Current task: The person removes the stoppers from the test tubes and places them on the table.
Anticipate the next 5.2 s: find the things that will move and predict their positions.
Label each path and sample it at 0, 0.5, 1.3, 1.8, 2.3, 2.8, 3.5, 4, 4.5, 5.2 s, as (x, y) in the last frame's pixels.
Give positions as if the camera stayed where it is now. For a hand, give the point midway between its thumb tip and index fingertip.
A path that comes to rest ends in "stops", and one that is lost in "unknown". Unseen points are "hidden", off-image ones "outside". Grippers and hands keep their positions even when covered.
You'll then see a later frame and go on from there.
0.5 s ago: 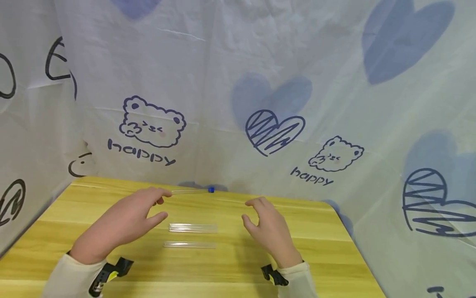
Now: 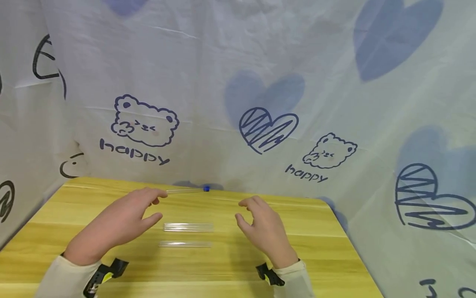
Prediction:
clear test tube: (186, 190) (186, 190) (186, 190) (187, 190) (182, 197) (179, 194) (191, 193) (199, 208) stops
blue stopper: (206, 189) (206, 189) (206, 189) (207, 188) (202, 192) (198, 186) (224, 191) (235, 209) stops
left hand: (168, 203) (170, 206) (167, 201) (171, 193) (168, 198) (165, 198) (163, 194) (171, 205) stops

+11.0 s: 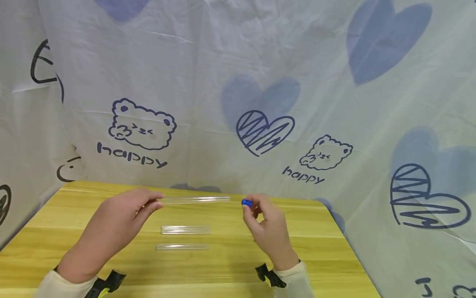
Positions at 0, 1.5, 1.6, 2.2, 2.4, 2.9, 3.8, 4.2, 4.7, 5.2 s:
clear test tube: (195, 199) (196, 203) (197, 204) (186, 213) (185, 215) (188, 221) (188, 226) stops
blue stopper: (247, 203) (240, 208) (241, 208) (246, 207) (244, 207) (243, 207) (242, 206) (241, 206) stops
left hand: (166, 201) (168, 202) (168, 203) (166, 210) (166, 211) (170, 214) (170, 216) (167, 207) (161, 203) (161, 201)

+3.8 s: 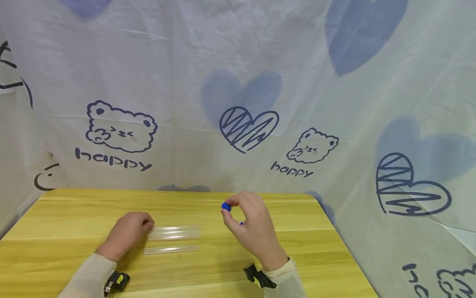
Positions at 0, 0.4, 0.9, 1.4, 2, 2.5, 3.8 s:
blue stopper: (226, 206) (226, 206) (222, 207) (223, 206) (237, 217) (238, 220) hidden
left hand: (157, 219) (151, 210) (144, 207) (144, 205) (144, 206) (145, 207) (140, 203)

